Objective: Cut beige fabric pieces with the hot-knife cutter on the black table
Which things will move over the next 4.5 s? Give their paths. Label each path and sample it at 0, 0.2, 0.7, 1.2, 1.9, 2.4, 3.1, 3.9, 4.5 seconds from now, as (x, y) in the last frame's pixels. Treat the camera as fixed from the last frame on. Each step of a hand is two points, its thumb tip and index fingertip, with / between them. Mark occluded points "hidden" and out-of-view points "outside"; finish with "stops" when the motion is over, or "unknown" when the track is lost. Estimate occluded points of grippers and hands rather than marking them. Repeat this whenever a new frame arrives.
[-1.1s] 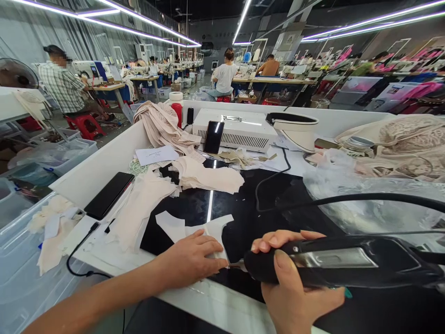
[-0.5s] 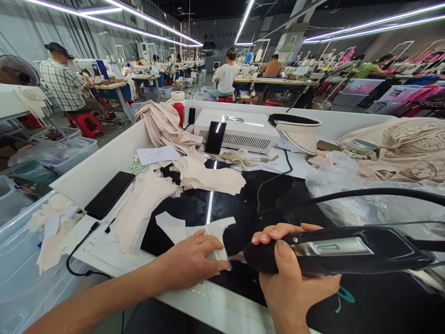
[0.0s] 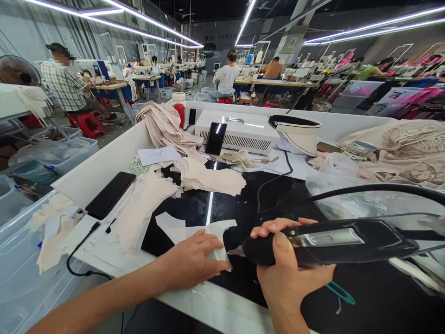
black hot-knife cutter: (325, 243) (316, 241) (340, 273) (346, 281) (339, 276) (322, 258) (314, 249) (320, 256) (319, 254)
thin beige fabric piece: (198, 232) (198, 232) (209, 272) (196, 269) (202, 275) (203, 275) (203, 276) (197, 264) (198, 268)
left hand: (219, 270)/(227, 267) (218, 270)/(227, 268) (208, 256)/(222, 260) (201, 242)/(217, 249) (208, 260)/(222, 265) (207, 259)/(223, 266) (202, 258)/(222, 266) (195, 236)/(216, 246) (198, 242)/(216, 255)
right hand: (269, 224)/(296, 222) (263, 223)/(288, 220) (272, 244)/(297, 241) (266, 246)/(300, 242) (270, 246)/(299, 241) (262, 233)/(290, 230) (257, 226)/(285, 225) stops

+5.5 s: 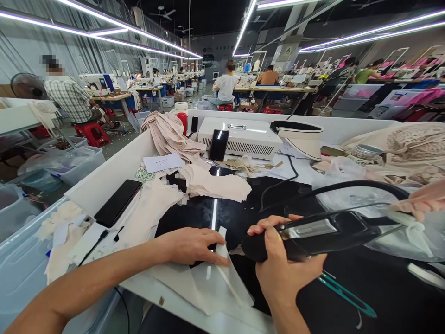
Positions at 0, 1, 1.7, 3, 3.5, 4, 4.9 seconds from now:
black hot-knife cutter: (309, 236) (322, 226) (398, 240) stops
thin beige fabric piece: (207, 276) (204, 278) (216, 281) (222, 299) (219, 296) (220, 297) (221, 299)
teal thread snips: (339, 290) (339, 290) (339, 290) hidden hidden outside outside
left hand: (205, 250)/(228, 264) (202, 246)/(228, 254) (230, 267)/(226, 271) (249, 311)/(242, 300) (242, 321)/(241, 310) (239, 321)/(239, 312) (233, 316)/(237, 323)
right hand: (262, 218)/(291, 219) (263, 214)/(291, 216) (318, 279)/(317, 249) unknown

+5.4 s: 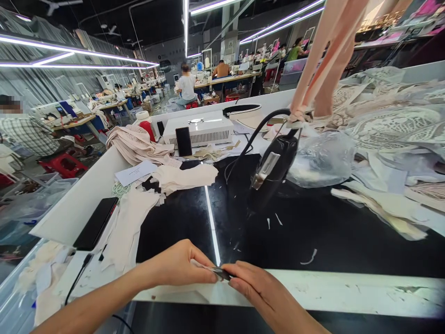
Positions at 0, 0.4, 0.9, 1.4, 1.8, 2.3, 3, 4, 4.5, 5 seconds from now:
thin beige fabric piece: (205, 271) (205, 272) (206, 274) (205, 275) (205, 280) (205, 279) (208, 276) (200, 256) (188, 235) (183, 196)
teal thread snips: (225, 275) (224, 276) (224, 276) (224, 277) (223, 278) (222, 278) (229, 275) (263, 227) (263, 227) hidden
left hand: (216, 281)/(221, 286) (217, 283)/(220, 289) (218, 285)/(210, 296) (220, 289)/(217, 296) (219, 290)/(205, 296) (219, 291)/(215, 300) (221, 290)/(221, 296) (207, 232)/(203, 241) (175, 213)/(175, 224) (167, 184)/(164, 193)
right hand: (227, 273)/(214, 274) (225, 272)/(212, 277) (226, 273)/(213, 279) (223, 273)/(217, 284) (223, 273)/(218, 288) (223, 276)/(219, 291) (232, 270)/(221, 277) (200, 256)/(198, 257) (199, 226)/(200, 233) (205, 194)/(201, 198)

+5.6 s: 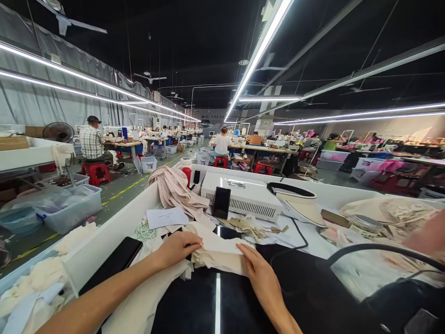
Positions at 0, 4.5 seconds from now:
left hand: (200, 245)/(205, 249) outside

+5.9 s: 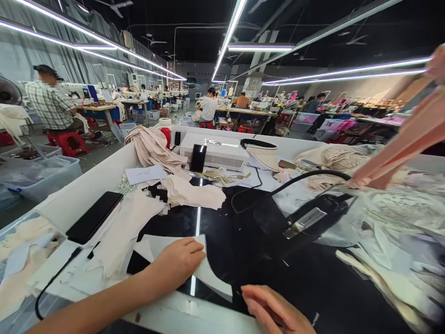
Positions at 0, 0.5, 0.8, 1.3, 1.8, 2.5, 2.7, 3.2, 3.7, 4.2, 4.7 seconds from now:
black hot-knife cutter: (309, 224) (295, 223) (275, 215) (256, 206) (251, 202) (269, 201) (268, 202) (254, 200) (243, 198) (240, 199) (238, 201)
thin beige fabric piece: (184, 260) (186, 263) (190, 267) (190, 269) (189, 269) (186, 265) (186, 264) (184, 264) stops
left hand: (197, 260)/(203, 264) (202, 270)/(217, 274) (207, 270)/(214, 276) (213, 268)/(209, 280) (213, 273)/(215, 278) (216, 271)/(218, 270) (216, 270)/(221, 269) (217, 270)/(218, 265) (216, 270)/(218, 264) stops

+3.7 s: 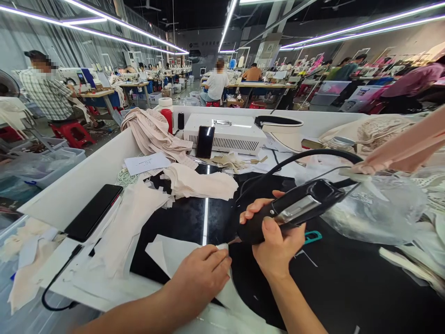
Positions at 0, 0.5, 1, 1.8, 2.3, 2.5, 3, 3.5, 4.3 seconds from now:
black hot-knife cutter: (289, 210) (289, 209) (289, 211) (283, 210) (277, 210) (305, 220) (334, 253) (328, 254) (329, 252)
thin beige fabric piece: (191, 260) (192, 261) (192, 260) (189, 259) (188, 259) (184, 253) (184, 251) stops
left hand: (229, 268)/(230, 260) (228, 266)/(229, 261) (225, 264)/(227, 261) (223, 264)/(228, 262) (223, 265)/(230, 260) (213, 252)/(218, 246) (227, 292)/(231, 283) (236, 297)/(235, 280) (233, 293)/(235, 277)
right hand: (260, 210)/(275, 194) (262, 210)/(274, 193) (260, 211)/(274, 194) (252, 210)/(268, 196) (251, 212)/(263, 202) (272, 220)/(288, 206) (299, 254)/(312, 231) (288, 252)/(306, 233) (295, 253)/(310, 233)

